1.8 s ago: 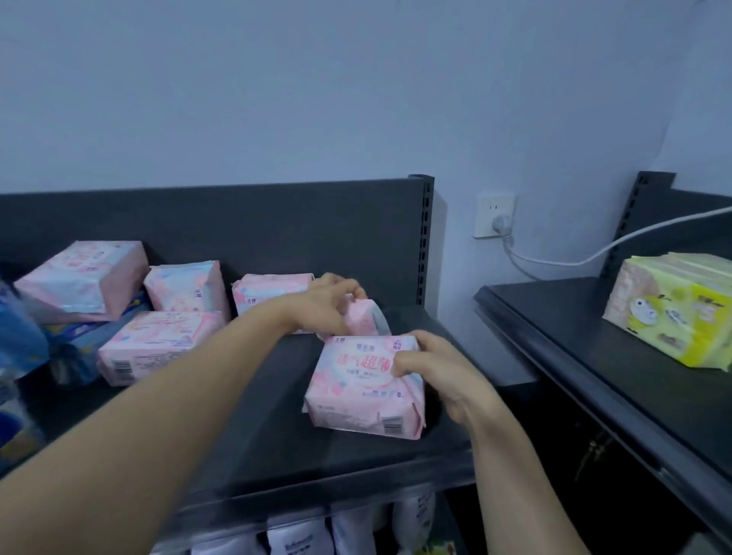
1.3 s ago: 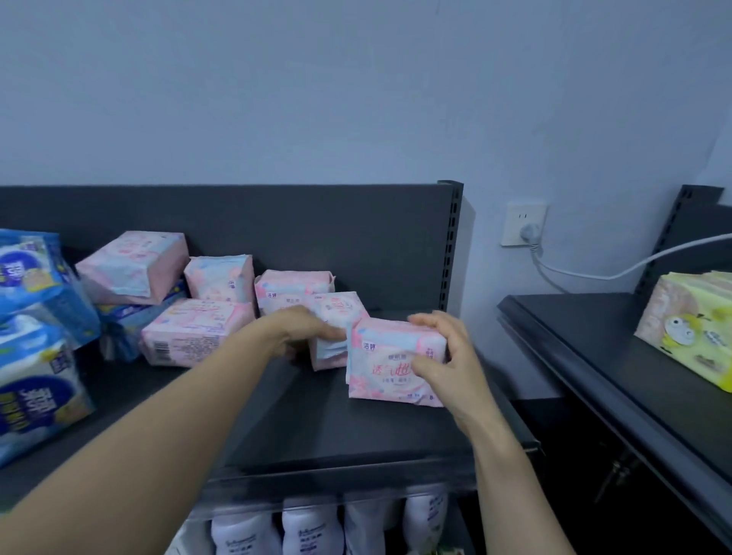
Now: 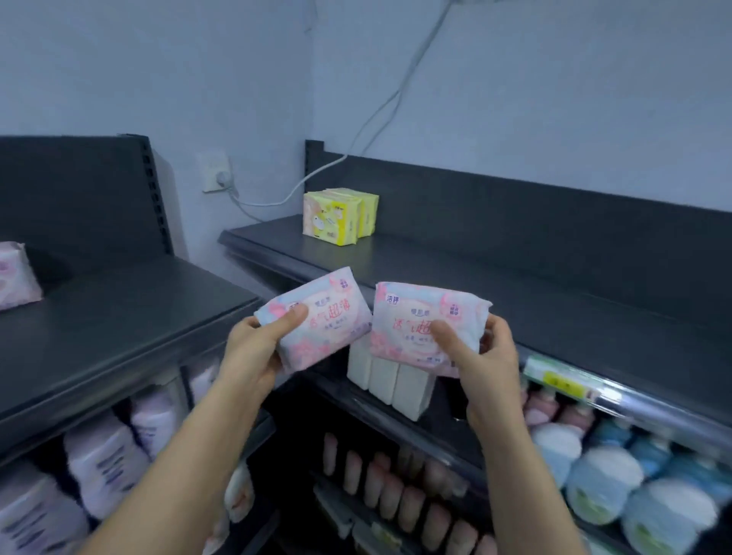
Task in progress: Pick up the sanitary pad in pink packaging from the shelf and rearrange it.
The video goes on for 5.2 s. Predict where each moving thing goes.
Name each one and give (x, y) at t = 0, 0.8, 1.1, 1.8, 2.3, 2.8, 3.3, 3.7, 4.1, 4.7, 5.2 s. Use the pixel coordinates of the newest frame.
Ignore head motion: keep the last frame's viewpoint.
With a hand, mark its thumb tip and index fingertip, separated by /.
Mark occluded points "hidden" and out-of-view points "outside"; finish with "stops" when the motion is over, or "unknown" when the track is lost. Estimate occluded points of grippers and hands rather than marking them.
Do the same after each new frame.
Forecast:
pink sanitary pad pack: (317, 319) outside outside hidden hidden hidden hidden hidden hidden hidden hidden
pink sanitary pad pack: (428, 327) outside outside hidden outside outside outside outside outside hidden hidden
left hand: (308, 314)/(303, 312) outside outside outside outside outside outside outside outside outside outside
right hand: (435, 324)/(459, 313) outside unknown

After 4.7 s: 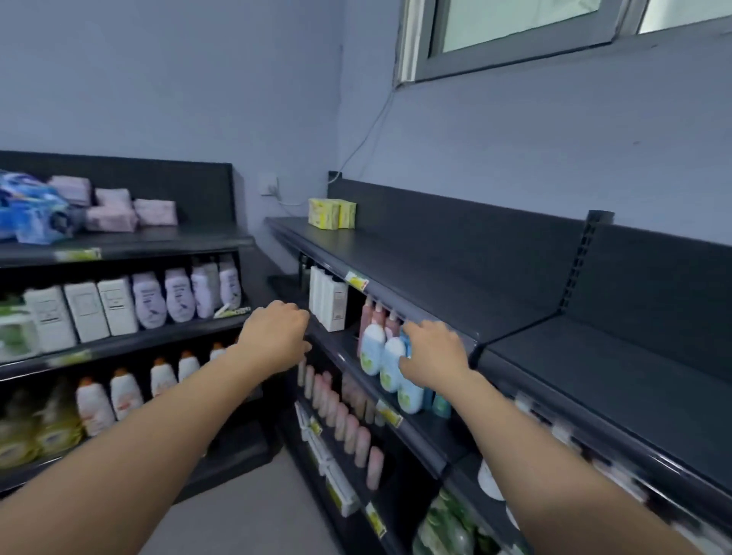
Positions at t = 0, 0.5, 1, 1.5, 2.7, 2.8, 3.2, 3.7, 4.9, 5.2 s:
pink sanitary pad pack: (111, 219) (111, 219) (111, 219) (111, 219) (137, 217) (143, 217) (167, 213) (176, 206) (234, 210) (259, 213)
pink sanitary pad pack: (156, 213) (156, 213) (156, 213) (156, 213) (156, 213) (156, 213) (156, 213) (156, 213) (207, 210) (242, 212)
left hand: (311, 340)/(301, 323) (209, 312)/(197, 302) (172, 266)/(160, 257) (133, 234)/(121, 229) (122, 203)/(114, 212) (124, 203)/(121, 212) (167, 209)/(155, 204) (163, 196)/(166, 178) (206, 206)/(191, 197) (239, 206)/(228, 196)
right hand: (403, 354)/(405, 329) (282, 311)/(284, 294) (230, 264)/(228, 254) (179, 236)/(179, 226) (145, 215)/(142, 208) (149, 215)/(149, 210) (174, 214)/(178, 211) (178, 206)/(180, 196) (241, 216)/(254, 208) (269, 221)/(282, 210)

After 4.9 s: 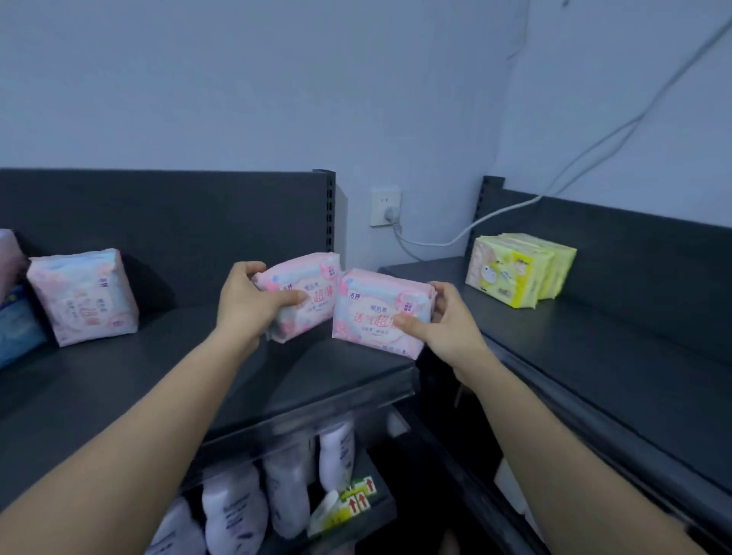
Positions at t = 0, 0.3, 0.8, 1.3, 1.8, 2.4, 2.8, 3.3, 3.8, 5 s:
pink sanitary pad pack: (383, 312) (524, 372) hidden hidden hidden hidden hidden hidden hidden hidden
pink sanitary pad pack: (301, 295) (408, 321) outside hidden hidden hidden hidden hidden hidden hidden
left hand: (304, 294)/(265, 266) (418, 318)/(372, 278) outside unknown
right hand: (393, 321)/(417, 293) (532, 381)/(561, 340) unknown

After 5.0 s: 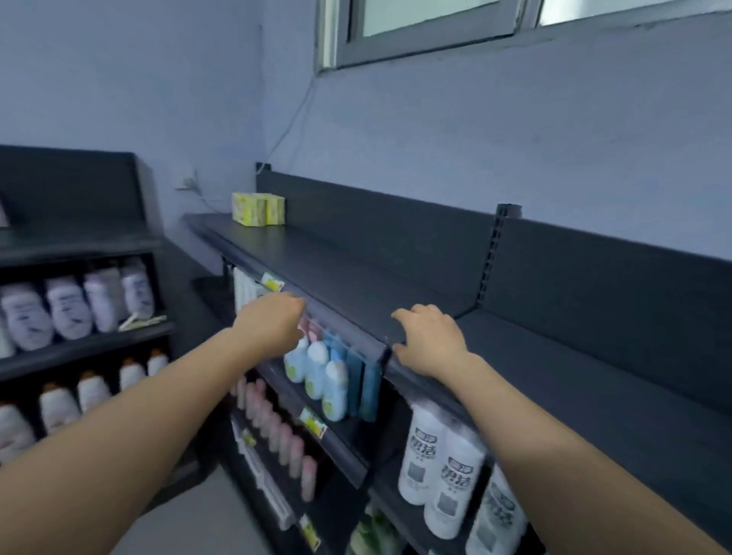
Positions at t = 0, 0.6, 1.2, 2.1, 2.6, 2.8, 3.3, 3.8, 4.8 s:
pink sanitary pad pack: hidden outside outside outside outside outside outside (26, 188) (268, 278)
pink sanitary pad pack: hidden outside outside outside outside outside outside outside (229, 267)
left hand: (304, 327)/(297, 313) outside outside outside outside outside outside outside (224, 275)/(224, 260)
right hand: (397, 339)/(394, 310) (107, 334)/(118, 307) (10, 272)/(12, 257) outside outside outside outside (29, 203)/(59, 195) (272, 285)/(298, 279)

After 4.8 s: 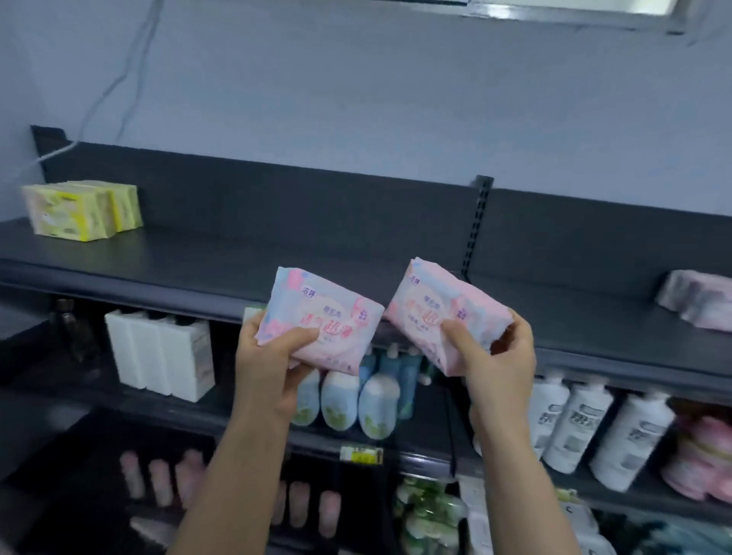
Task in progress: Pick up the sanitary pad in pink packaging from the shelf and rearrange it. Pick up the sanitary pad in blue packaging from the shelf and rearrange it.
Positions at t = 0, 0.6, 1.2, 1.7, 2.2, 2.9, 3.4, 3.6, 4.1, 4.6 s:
pink sanitary pad pack: (447, 316) (680, 318) outside outside outside outside outside outside hidden hidden
pink sanitary pad pack: (320, 320) (568, 305) (675, 280) outside outside outside outside outside hidden hidden
left hand: (314, 334)/(290, 312) (567, 316)/(549, 283) (675, 289)/(651, 264) outside/(728, 278) outside outside (656, 317)/(632, 291) (591, 323)/(566, 306) (371, 419)/(350, 404) outside
right hand: (445, 323)/(486, 304) (677, 317)/outside outside outside outside outside (731, 321)/(719, 292) (648, 331)/(631, 296) (453, 382)/(435, 349) (203, 511)/(180, 455)

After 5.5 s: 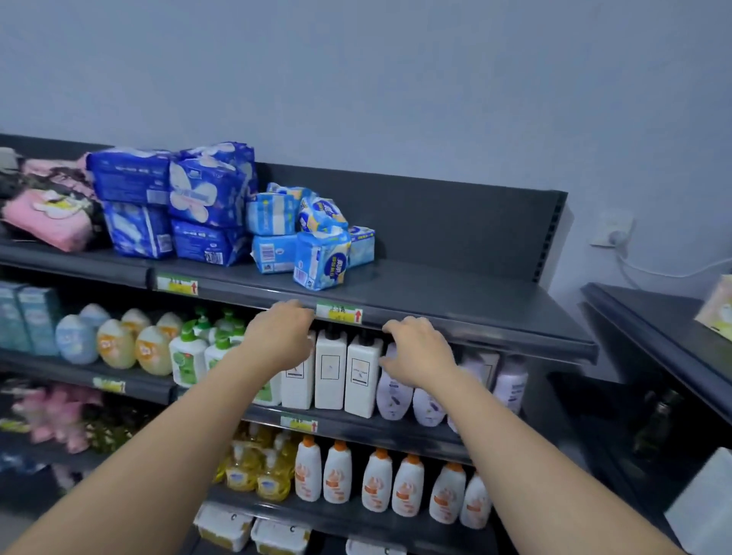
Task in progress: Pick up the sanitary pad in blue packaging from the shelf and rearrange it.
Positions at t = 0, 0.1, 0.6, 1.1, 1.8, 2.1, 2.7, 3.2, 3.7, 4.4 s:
light blue sanitary pad pack: (321, 260) (321, 260) (327, 257) (343, 247) (382, 256) (404, 251) (406, 266) (442, 267) (612, 347) hidden
light blue sanitary pad pack: (323, 215) (323, 215) (323, 215) (323, 215) (336, 245) (347, 250) (352, 265) (379, 266) (500, 316) hidden
left hand: (309, 334)/(311, 317) (302, 312)/(303, 298) (334, 259)/(316, 226) (335, 238)/(334, 230) (343, 260)/(326, 223) (347, 252)/(340, 228) (349, 272)/(334, 231) (378, 267)/(362, 249) (490, 319)/(478, 276) unknown
right hand: (384, 354)/(386, 325) (363, 331)/(369, 306) (334, 279)/(341, 265) (344, 248)/(351, 250) (370, 254)/(415, 239) (388, 247)/(421, 247) (395, 277)/(419, 261) (427, 282)/(461, 266) (587, 356)/(672, 351) unknown

